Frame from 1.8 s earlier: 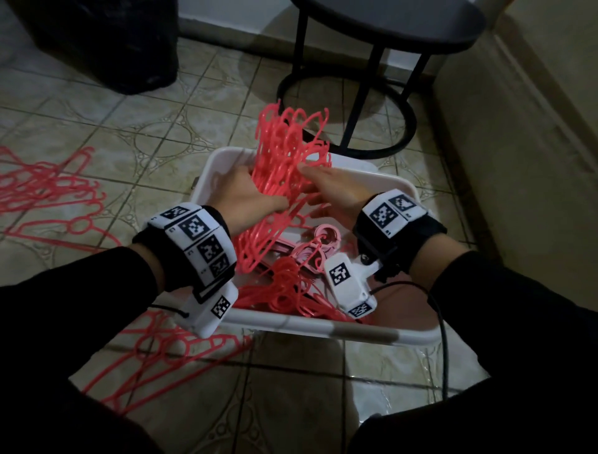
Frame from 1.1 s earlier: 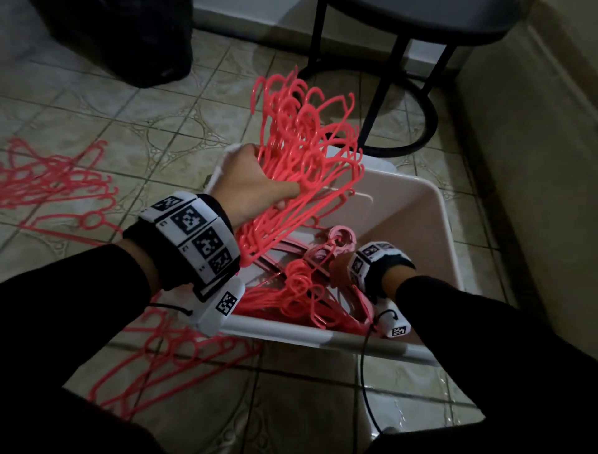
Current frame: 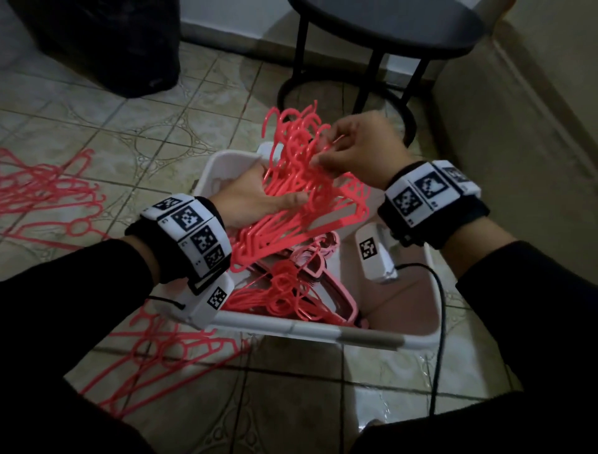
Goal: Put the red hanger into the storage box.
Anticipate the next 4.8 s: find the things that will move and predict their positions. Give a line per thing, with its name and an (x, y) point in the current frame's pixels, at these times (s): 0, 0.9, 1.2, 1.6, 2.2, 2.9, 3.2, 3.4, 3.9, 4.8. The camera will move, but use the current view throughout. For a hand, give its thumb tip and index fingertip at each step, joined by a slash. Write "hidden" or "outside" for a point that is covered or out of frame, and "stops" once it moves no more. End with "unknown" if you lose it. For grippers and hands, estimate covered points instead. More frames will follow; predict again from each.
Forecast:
large bundle of red hangers: (299, 192) (296, 202) (296, 208) (300, 218) (304, 226) (296, 230) (290, 238) (291, 239) (289, 192) (286, 196)
left hand: (317, 193)/(294, 175) (279, 226)/(285, 209) (278, 239)/(285, 224) (283, 255)/(292, 234) (290, 247)/(304, 209) (280, 242)/(280, 204) (259, 254)/(267, 207) (265, 239)/(270, 199) (249, 193)/(265, 173) (272, 210)/(273, 208)
right hand: (310, 164)/(322, 158) (331, 237)/(332, 131) (327, 227)/(324, 150) (332, 230)/(325, 204) (341, 256)/(321, 229) (320, 257)/(314, 233) (306, 267)/(305, 227) (307, 266)/(305, 227) (325, 179)/(345, 140) (303, 215)/(320, 156)

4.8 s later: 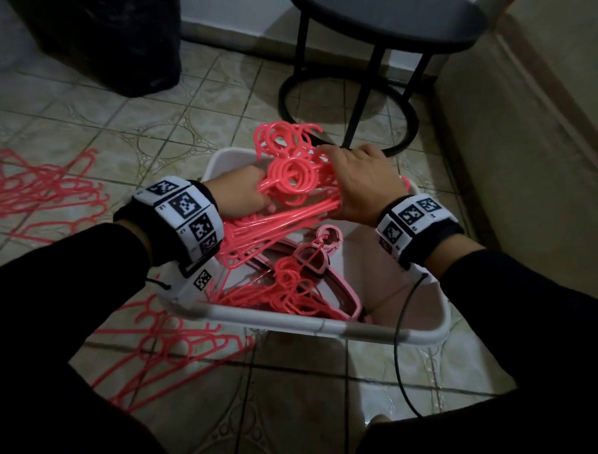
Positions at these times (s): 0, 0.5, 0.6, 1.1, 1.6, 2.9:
large bundle of red hangers: (290, 192) (281, 153) (286, 153) (304, 178) (299, 178) (305, 193)
left hand: (275, 207)/(277, 204) (259, 176)/(270, 179) (269, 175)/(273, 180) (286, 209)/(281, 203) (270, 201)/(264, 194) (267, 201)/(273, 179)
right hand: (306, 211)/(323, 152) (370, 126)/(417, 139) (377, 125)/(354, 169) (392, 135)/(312, 148) (310, 159)/(313, 170) (334, 196)/(343, 145)

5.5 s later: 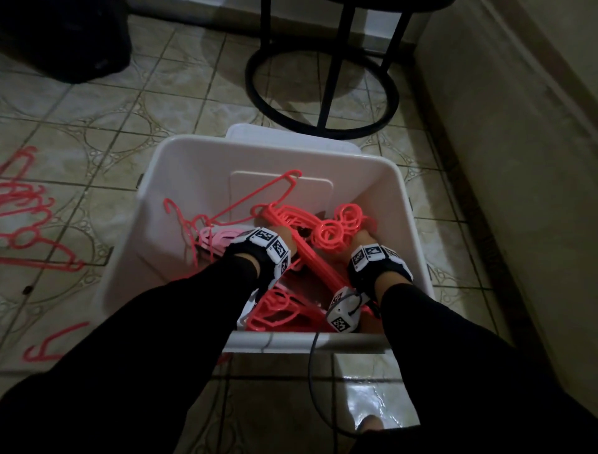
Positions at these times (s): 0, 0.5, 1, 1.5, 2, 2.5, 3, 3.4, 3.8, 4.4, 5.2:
large bundle of red hangers: hidden hidden (313, 247) (268, 279) stops
red plastic hanger: hidden hidden hidden hidden hidden hidden (285, 272) (288, 290) (276, 198) (203, 188) (217, 169)

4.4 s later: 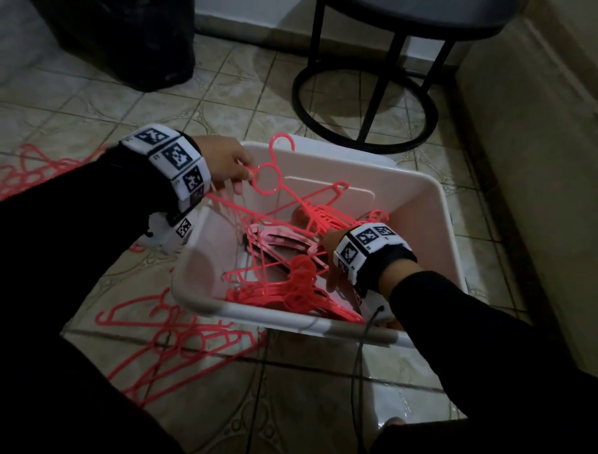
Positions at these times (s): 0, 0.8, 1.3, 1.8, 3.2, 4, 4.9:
red plastic hanger: (267, 187) (281, 172) (281, 173) (271, 162) (305, 193) (288, 170) (252, 122)
red plastic hanger: (266, 276) (273, 271) (279, 247) (280, 227) (307, 198) (297, 201) (252, 119)
left hand: (250, 172)/(253, 183) (267, 162)/(270, 171) (267, 162)/(269, 170) (256, 153)/(261, 164) (294, 180)/(294, 195) (266, 166)/(283, 168) (231, 98)/(226, 132)
right hand: (340, 290)/(330, 254) (331, 297)/(330, 295) (314, 225)/(307, 223) (329, 200)/(327, 200) (329, 147)/(314, 142) (333, 176)/(336, 174) (295, 184)/(304, 201)

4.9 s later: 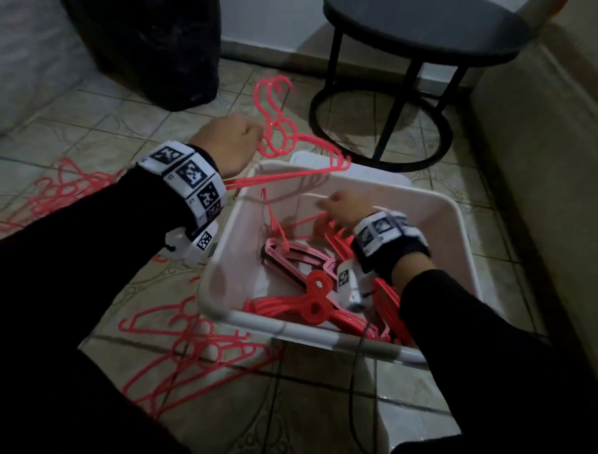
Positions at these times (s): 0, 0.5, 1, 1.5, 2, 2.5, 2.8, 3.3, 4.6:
red plastic hanger: (278, 145) (250, 126) (253, 119) (322, 186) (268, 129) (277, 144) (279, 147) (275, 143) (284, 153)
red plastic hanger: (278, 142) (251, 123) (255, 116) hidden hidden hidden hidden hidden hidden
red plastic hanger: (275, 223) (294, 213) (328, 181) (338, 175) (273, 126) hidden hidden hidden hidden
red plastic hanger: (332, 224) (332, 224) (332, 224) (332, 224) (320, 215) (313, 221) (315, 220) (309, 216) (319, 216)
left hand: (261, 123)/(255, 153) (230, 108)/(238, 129) (230, 101)/(242, 126) (321, 177)/(314, 191) (262, 122)/(257, 138) (270, 139)/(263, 153) (272, 140)/(266, 155) (270, 138)/(267, 151) (279, 148)/(270, 160)
right hand: (315, 201)/(323, 218) (326, 205)/(325, 209) (411, 160)/(400, 162) (407, 167)/(399, 167) (349, 205)/(346, 203) (348, 207)/(344, 203) (345, 202)/(341, 201) (354, 200)/(348, 193) (329, 216)/(330, 209)

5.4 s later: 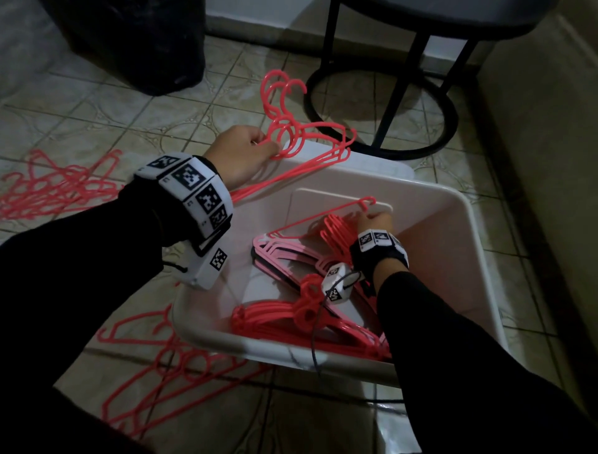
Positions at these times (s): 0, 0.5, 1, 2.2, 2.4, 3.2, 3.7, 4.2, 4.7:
large bundle of red hangers: (350, 243) (350, 243) (350, 243) (364, 252) (371, 254) (369, 252) (372, 244) (359, 272) (359, 272)
red plastic hanger: (287, 146) (283, 146) (274, 146) (280, 146) (282, 147) (282, 147) (274, 141) (265, 139) (258, 130)
red plastic hanger: (322, 220) (318, 218) (313, 217) (302, 208) (301, 207) (300, 207) (292, 202) (303, 213) (290, 213)
left hand: (281, 140)/(271, 154) (277, 141)/(269, 154) (268, 141)/(260, 155) (274, 140)/(265, 154) (277, 143)/(266, 156) (275, 141)/(266, 153) (269, 137)/(258, 148) (257, 132)/(249, 145) (252, 122)/(242, 139)
right hand: (361, 212)/(365, 215) (350, 207)/(350, 220) (343, 205)/(343, 206) (314, 212)/(336, 203) (317, 216)/(340, 200) (311, 214)/(331, 203) (321, 194)/(321, 190) (333, 217)/(338, 209) (313, 195)/(312, 196)

